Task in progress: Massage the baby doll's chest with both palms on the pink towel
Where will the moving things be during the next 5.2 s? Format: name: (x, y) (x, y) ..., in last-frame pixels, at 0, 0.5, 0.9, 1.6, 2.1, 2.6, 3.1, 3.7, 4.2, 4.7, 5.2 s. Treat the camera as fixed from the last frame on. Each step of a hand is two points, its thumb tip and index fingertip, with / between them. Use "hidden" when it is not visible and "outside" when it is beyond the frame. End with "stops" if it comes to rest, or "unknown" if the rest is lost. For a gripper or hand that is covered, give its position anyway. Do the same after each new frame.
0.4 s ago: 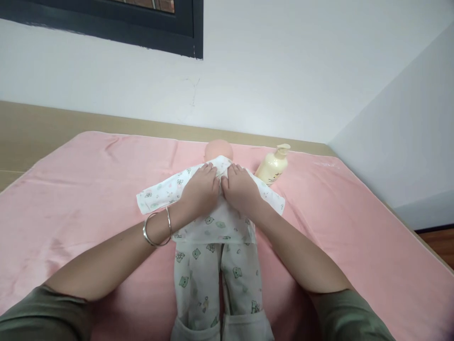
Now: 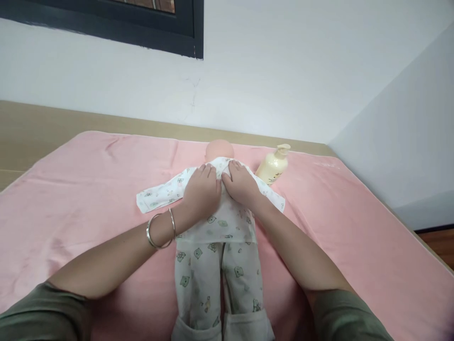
left hand: (218, 180)/(219, 177) (214, 173)/(214, 172) (215, 173)/(214, 165) (213, 168)/(215, 168) (213, 173)/(216, 174) (218, 180)/(218, 172) (218, 179)/(217, 173) (212, 173)/(213, 170) (213, 176)/(214, 167) (208, 169)/(213, 169) (211, 172)/(214, 171)
right hand: (225, 172)/(225, 165) (222, 179)/(224, 176) (224, 172)/(227, 162) (218, 180)/(224, 165) (222, 176)/(226, 166) (227, 171)/(227, 165) (226, 171)/(228, 163) (222, 175)/(224, 161) (222, 175)/(224, 160) (217, 182)/(217, 168) (222, 179)/(226, 171)

